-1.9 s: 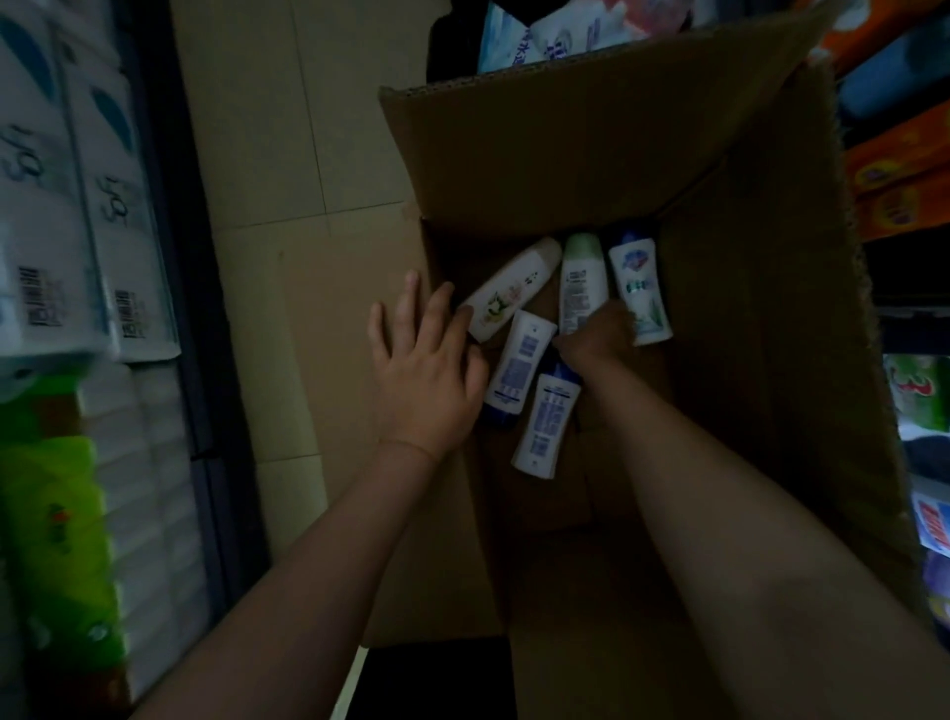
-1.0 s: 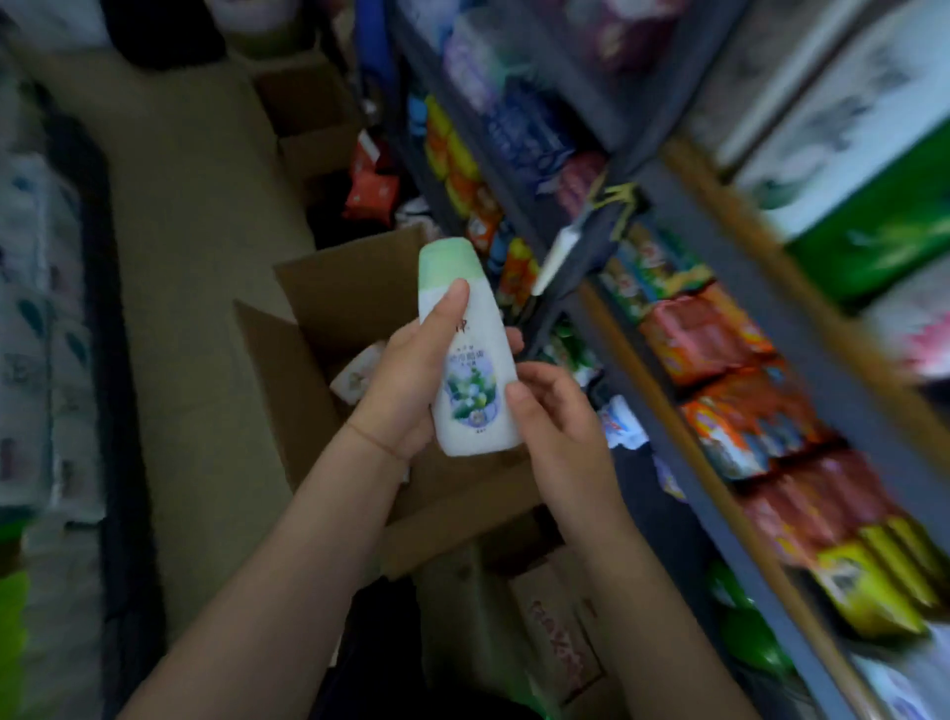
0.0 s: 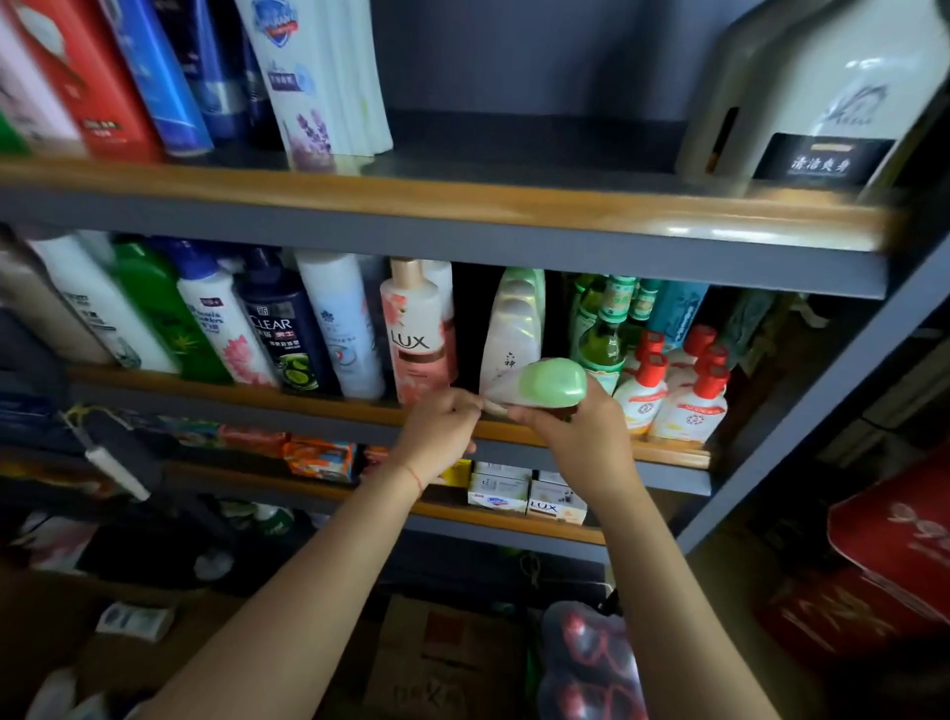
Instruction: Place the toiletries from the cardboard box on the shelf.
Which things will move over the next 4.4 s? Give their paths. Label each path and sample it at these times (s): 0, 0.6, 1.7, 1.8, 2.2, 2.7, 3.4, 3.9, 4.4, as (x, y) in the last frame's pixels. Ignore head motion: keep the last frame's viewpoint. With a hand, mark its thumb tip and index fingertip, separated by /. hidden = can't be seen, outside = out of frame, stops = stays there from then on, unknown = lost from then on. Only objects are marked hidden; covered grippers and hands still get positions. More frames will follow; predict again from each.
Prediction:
white bottle with green cap: (534, 386) (510, 381) (513, 353) (512, 353) (504, 341) stops
white bottle with cream cap: (52, 695) (52, 695) (52, 695) (52, 695) (52, 695) (52, 695) (61, 719) (31, 718) outside
left hand: (471, 399)/(487, 401) (477, 406)/(478, 397) (495, 380)/(483, 381) (493, 384)/(487, 375) (225, 485)/(238, 505) outside outside outside outside
right hand: (506, 406)/(527, 374) (487, 408)/(508, 379) (513, 385)/(535, 365) (516, 390)/(540, 359) (290, 474)/(284, 482) (54, 705)/(46, 711) outside/(88, 690) outside/(39, 707) outside

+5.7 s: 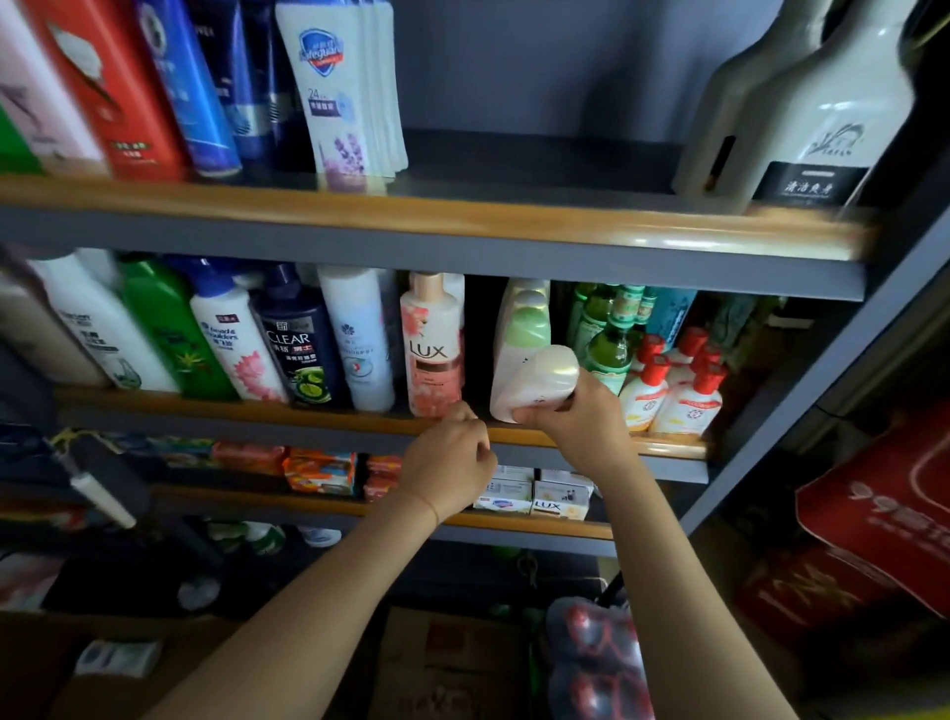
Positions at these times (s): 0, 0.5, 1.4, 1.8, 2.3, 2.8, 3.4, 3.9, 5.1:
white bottle with cream cap: (536, 383) (529, 382) hidden hidden hidden hidden (508, 383) stops
Safeguard bottle with green aloe label: outside outside outside outside outside outside (112, 511) (470, 331) (407, 104)
left hand: (488, 444)/(482, 453) (492, 434)/(489, 391) (168, 588)/(185, 587) outside outside outside (2, 433)/(114, 432) (475, 263)/(500, 257) (374, 199)/(370, 175)
right hand: (517, 413)/(539, 381) (510, 410)/(540, 387) (226, 544)/(249, 555) outside outside outside (89, 534)/(100, 526) (421, 379)/(444, 329) (356, 116)/(402, 82)

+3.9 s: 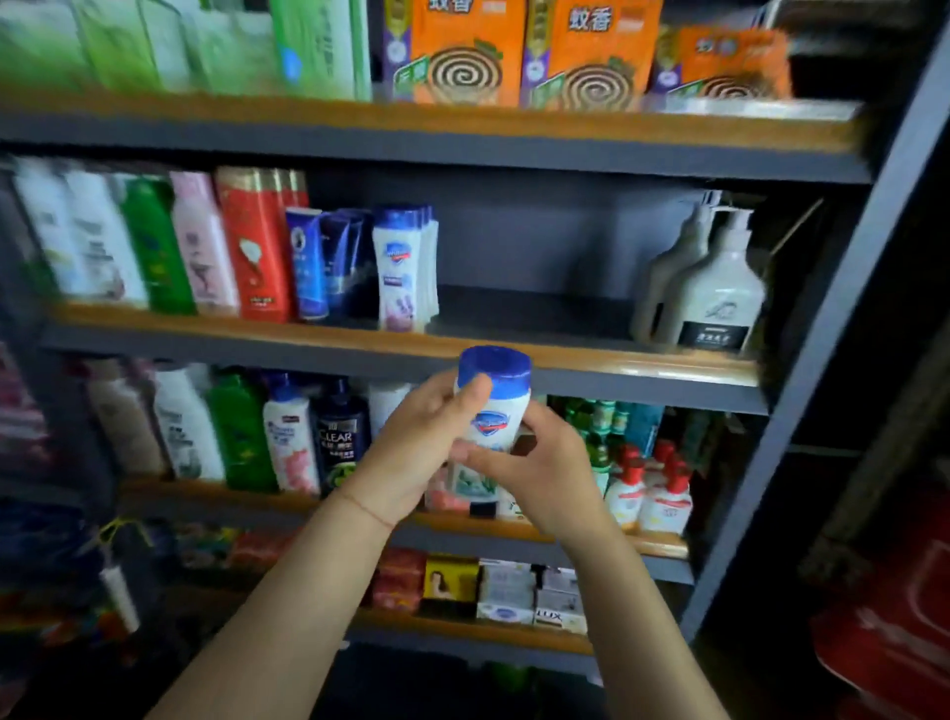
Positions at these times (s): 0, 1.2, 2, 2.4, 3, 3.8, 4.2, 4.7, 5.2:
Safeguard bottle with green aloe label: (487, 423) (446, 277) (404, 269) stops
Safeguard bottle with lavender label: outside outside outside outside outside outside outside (259, 356) (470, 254)
left hand: (495, 377)/(508, 374) (422, 335)/(417, 318) (373, 297)/(367, 258) (166, 521)/(165, 502) outside outside outside (239, 345)/(263, 350) (389, 307)/(402, 300)
right hand: (455, 451)/(470, 419) (417, 286)/(446, 266) (405, 279)/(425, 274) (225, 501)/(223, 518) outside outside outside (261, 389)/(262, 392) (429, 297)/(449, 261)

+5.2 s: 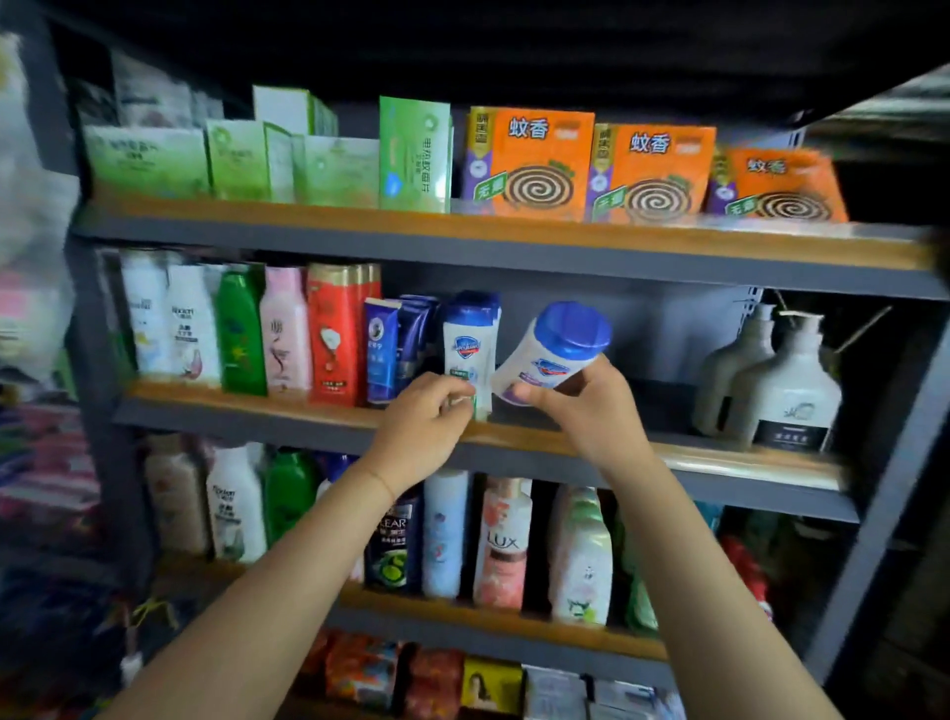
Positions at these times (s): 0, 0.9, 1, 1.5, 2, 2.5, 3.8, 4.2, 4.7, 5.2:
Safeguard bottle with lavender label: (549, 353) (521, 360) stops
Safeguard bottle with green aloe label: outside outside outside outside outside outside (614, 349) (555, 356) (525, 308) (518, 306)
left hand: (466, 400)/(476, 392) (415, 425)/(426, 419) (360, 479)/(372, 477) outside outside outside (478, 404)/(441, 354) (514, 383)/(442, 327) (506, 385)/(441, 328) (474, 371)/(435, 325)
right hand: (512, 394)/(530, 360) (489, 382)/(485, 383) (394, 433)/(390, 444) outside outside outside (589, 383)/(605, 346) (540, 382)/(542, 364) (534, 374)/(522, 359) (496, 376)/(491, 348)

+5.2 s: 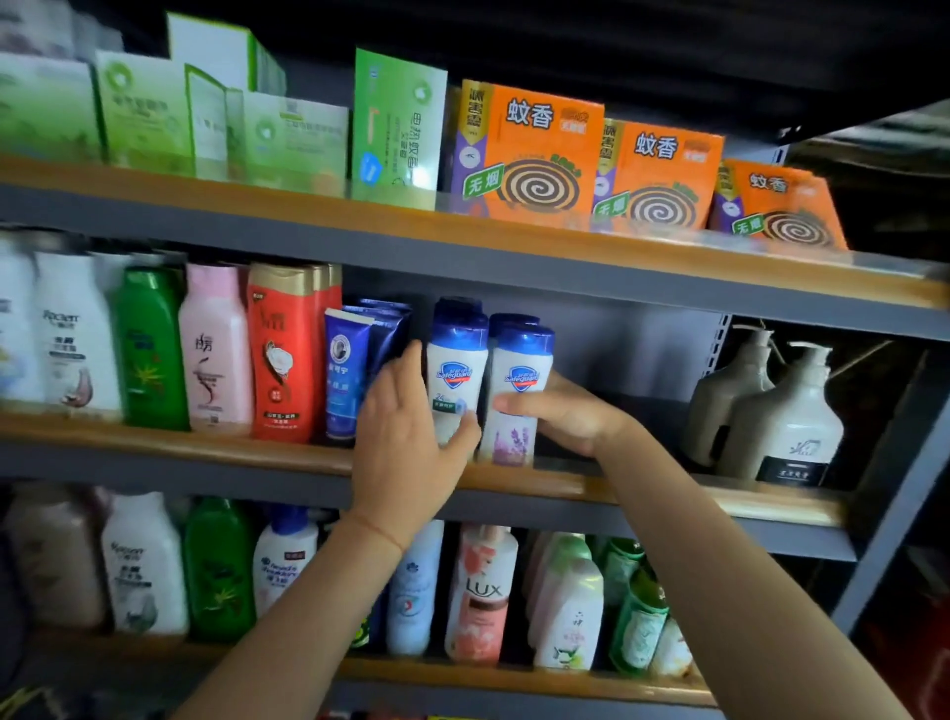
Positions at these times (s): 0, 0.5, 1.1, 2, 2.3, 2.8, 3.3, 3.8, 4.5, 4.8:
Safeguard bottle with lavender label: (517, 396) (614, 411) (652, 413) (703, 420) (714, 421) (710, 422) (709, 423) (686, 418) (708, 421) (709, 421)
Safeguard bottle with green aloe label: (512, 325) (594, 355) (643, 348) (708, 348) (712, 350) (713, 350) (714, 350) (688, 345) (709, 349) (707, 349)
grey pump bottle with black label: (787, 425) (787, 425) (787, 425) (773, 426) (773, 425) (776, 429) (774, 430) (765, 428) (779, 428) (775, 428)
left hand: (466, 407)/(417, 347) (641, 364)/(588, 350) (689, 393)/(644, 367) (769, 399)/(705, 375) (776, 399)/(708, 375) (769, 378)/(705, 369) (771, 378)/(709, 371) (747, 393)/(692, 373) (773, 395)/(711, 372) (763, 385)/(709, 374)
right hand: (489, 409)/(476, 370) (588, 419)/(562, 389) (663, 438)/(653, 390) (768, 399)/(793, 394) (764, 401)/(794, 393) (792, 381)/(798, 370) (761, 368)/(751, 360) (755, 386)/(746, 365) (785, 400)/(780, 389) (783, 402)/(778, 388)

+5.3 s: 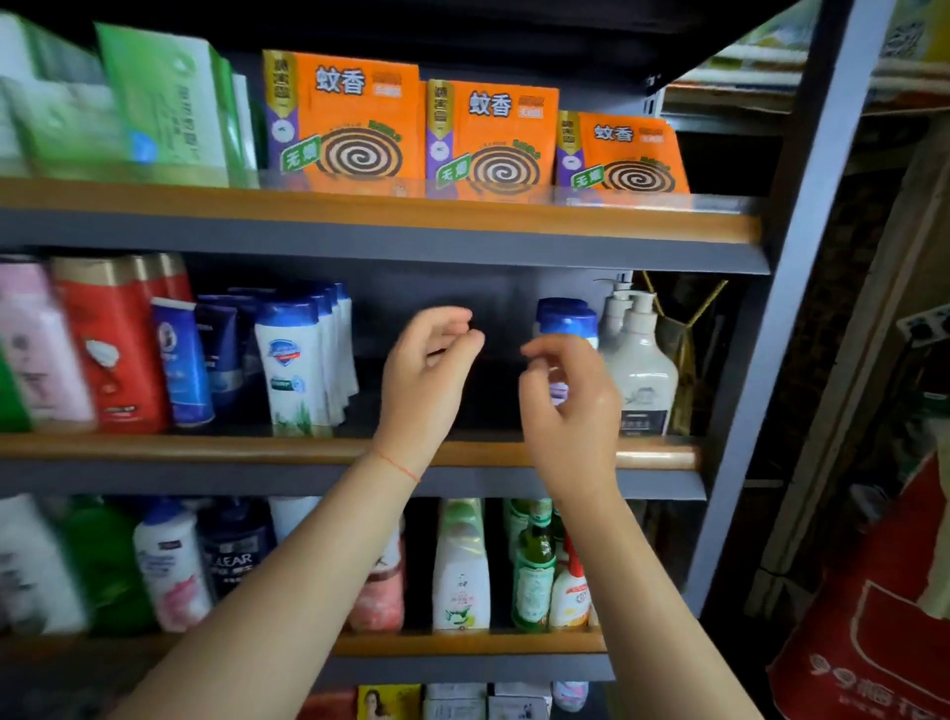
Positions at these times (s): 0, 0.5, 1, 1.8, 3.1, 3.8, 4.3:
Safeguard bottle with green aloe label: (294, 368) (280, 366) (325, 357) (453, 374) (471, 371) stops
Safeguard bottle with lavender label: (304, 329) (281, 298) (320, 294) (452, 302) (399, 326) stops
pair of white Safeguard bottles with blue caps: hidden hidden (298, 334) (298, 334) (310, 345) (348, 365) (410, 368)
left hand: (480, 333)/(474, 310) (269, 339)/(286, 338) (318, 367)/(339, 354) (481, 363)/(486, 343) (316, 295)/(301, 317) (372, 334)/(388, 336) (439, 332)/(437, 330)
right hand: (539, 365)/(527, 347) (274, 364)/(297, 333) (323, 368)/(327, 350) (469, 404)/(493, 361) (299, 342)/(359, 322) (336, 355)/(350, 344) (414, 426)/(423, 379)

